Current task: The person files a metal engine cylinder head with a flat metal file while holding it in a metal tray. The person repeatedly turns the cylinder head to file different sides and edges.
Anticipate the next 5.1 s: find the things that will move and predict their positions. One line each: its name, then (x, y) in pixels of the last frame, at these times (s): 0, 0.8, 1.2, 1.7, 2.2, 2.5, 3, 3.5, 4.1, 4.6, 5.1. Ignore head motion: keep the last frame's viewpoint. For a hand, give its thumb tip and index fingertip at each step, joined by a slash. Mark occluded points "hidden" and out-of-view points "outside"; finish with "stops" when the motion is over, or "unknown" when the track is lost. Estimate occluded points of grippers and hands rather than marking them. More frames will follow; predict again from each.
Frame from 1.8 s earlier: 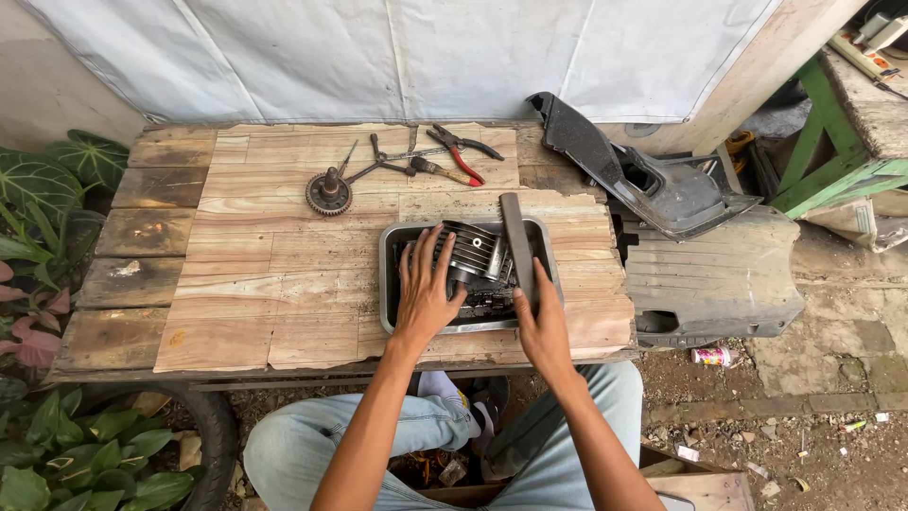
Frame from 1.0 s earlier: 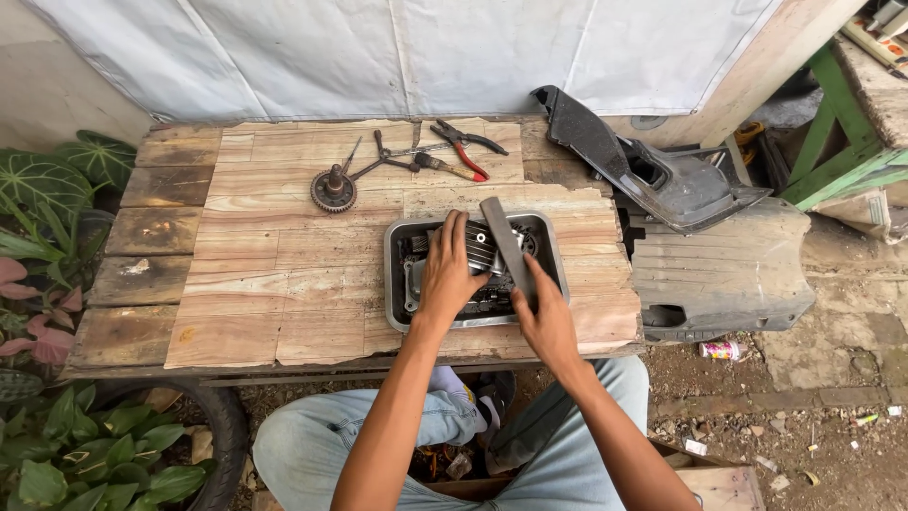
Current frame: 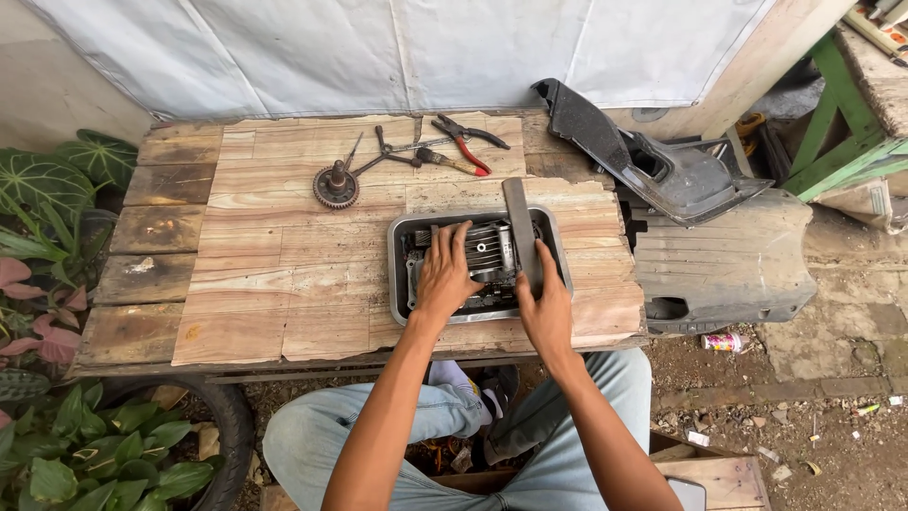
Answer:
flat metal file: (522, 236) (512, 256) (519, 269) (521, 268) (513, 247) (515, 273) (511, 269) (495, 241) (497, 239) (495, 237) (508, 275)
right hand: (520, 276)/(538, 238) (510, 298)/(524, 262) (516, 314)/(530, 276) (518, 315)/(534, 277) (511, 291)/(527, 253) (514, 314)/(528, 279) (511, 314)/(525, 276) (503, 283)/(512, 246) (506, 279)/(516, 239) (500, 277)/(514, 236) (510, 321)/(522, 271)

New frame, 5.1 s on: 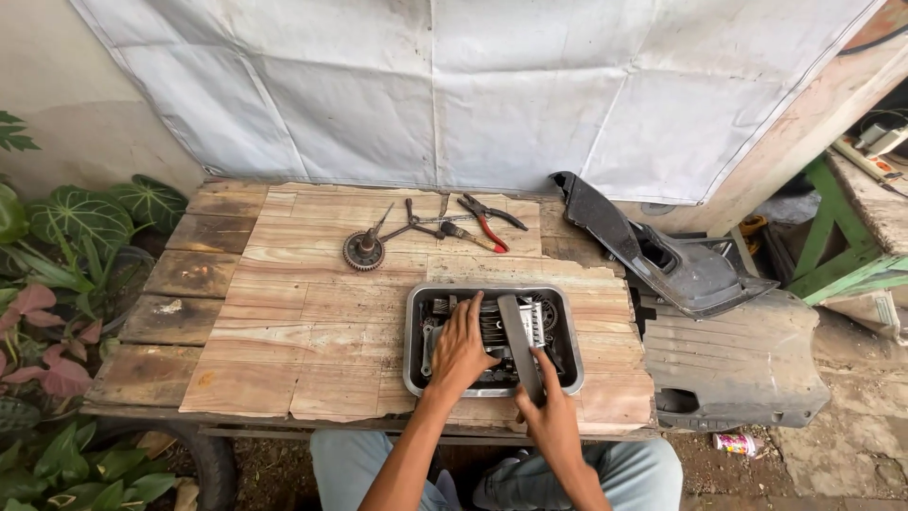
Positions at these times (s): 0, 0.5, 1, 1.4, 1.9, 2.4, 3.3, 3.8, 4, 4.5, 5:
flat metal file: (521, 349) (521, 342) (519, 332) (522, 331) (527, 349) (526, 323) (528, 336) (530, 347) (545, 336) (560, 338) (549, 344)
left hand: (498, 359)/(474, 290) (497, 355)/(483, 299) stops
right hand: (519, 395)/(534, 347) (521, 383)/(531, 338) (511, 364)/(527, 328) (518, 363)/(530, 327) (523, 384)/(536, 348) (527, 354)/(538, 323) (526, 367)/(541, 334) (531, 377)/(545, 343) (542, 370)/(561, 340) (549, 363)/(567, 339) (540, 375)/(558, 351)

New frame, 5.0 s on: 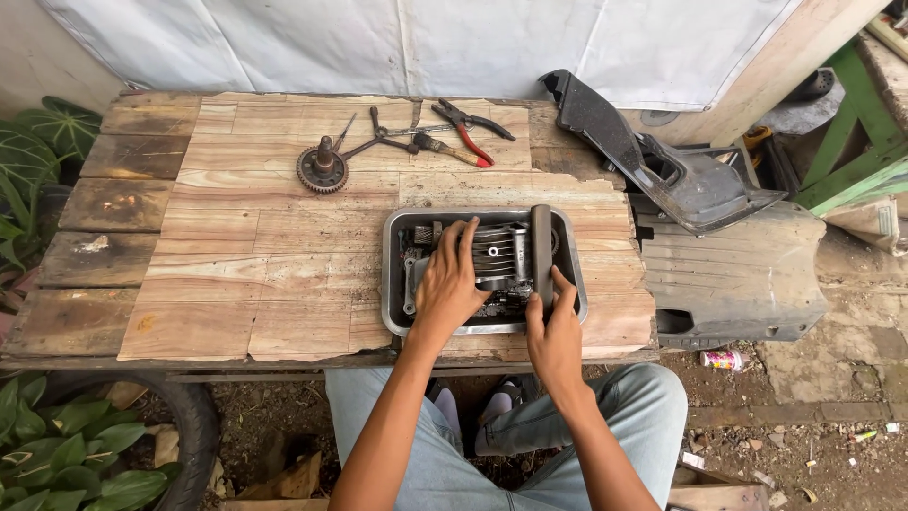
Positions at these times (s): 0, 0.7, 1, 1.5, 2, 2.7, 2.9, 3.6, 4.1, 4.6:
flat metal file: (542, 263) (549, 240) (529, 286) (529, 246) (523, 238) (524, 256) (527, 243) (513, 255) (535, 237) (518, 238)
left hand: (482, 283)/(474, 217) (490, 289)/(488, 225) (512, 295)/(491, 224) (507, 282)/(479, 226) (512, 281)/(471, 219) (494, 299)/(475, 220) (479, 283)/(472, 214) (475, 273)/(477, 208) (499, 270)/(475, 209) (495, 268)/(478, 213)
right hand: (532, 296)/(551, 269) (540, 274)/(558, 247) (521, 325)/(538, 289) (535, 281)/(548, 244) (539, 268)/(539, 231) (548, 268)/(538, 239) (543, 257)/(535, 227) (524, 264)/(525, 239) (544, 243)/(563, 233) (531, 242)/(551, 235)

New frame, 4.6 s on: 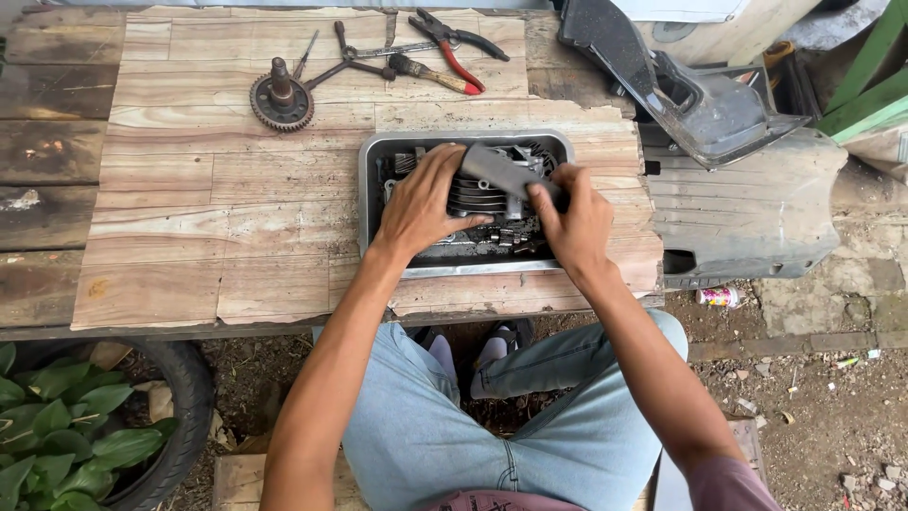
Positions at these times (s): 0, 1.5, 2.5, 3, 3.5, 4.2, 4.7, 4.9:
flat metal file: (515, 179) (520, 190) (524, 176) (530, 171) (549, 122) (523, 157) (523, 156) (498, 168)
left hand: (488, 214)/(468, 151) (492, 217)/(464, 140) (472, 219)/(466, 145) (472, 218)/(466, 151) (476, 208)/(455, 139) (486, 220)/(455, 137) (490, 208)/(455, 138) (487, 208)/(453, 146)
right hand: (530, 184)/(552, 174) (528, 193)/(556, 183) (519, 186)/(569, 143) (530, 177)/(573, 148) (545, 173)/(558, 150) (522, 199)/(543, 158) (520, 195)/(541, 155) (500, 206)/(514, 162)

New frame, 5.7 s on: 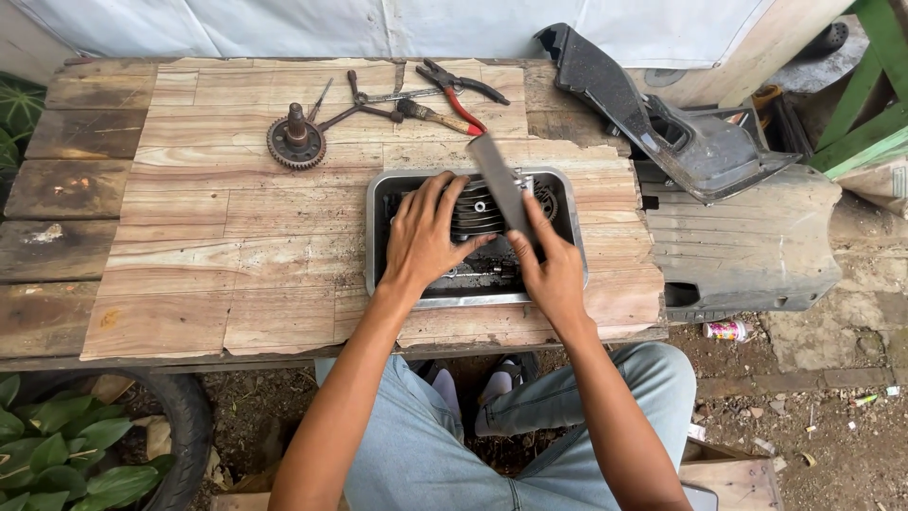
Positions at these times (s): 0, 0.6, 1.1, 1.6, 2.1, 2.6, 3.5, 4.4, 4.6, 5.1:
flat metal file: (505, 196) (520, 186) (502, 198) (496, 201) (501, 199) (516, 191) (504, 198) (499, 202) (512, 195) (524, 189)

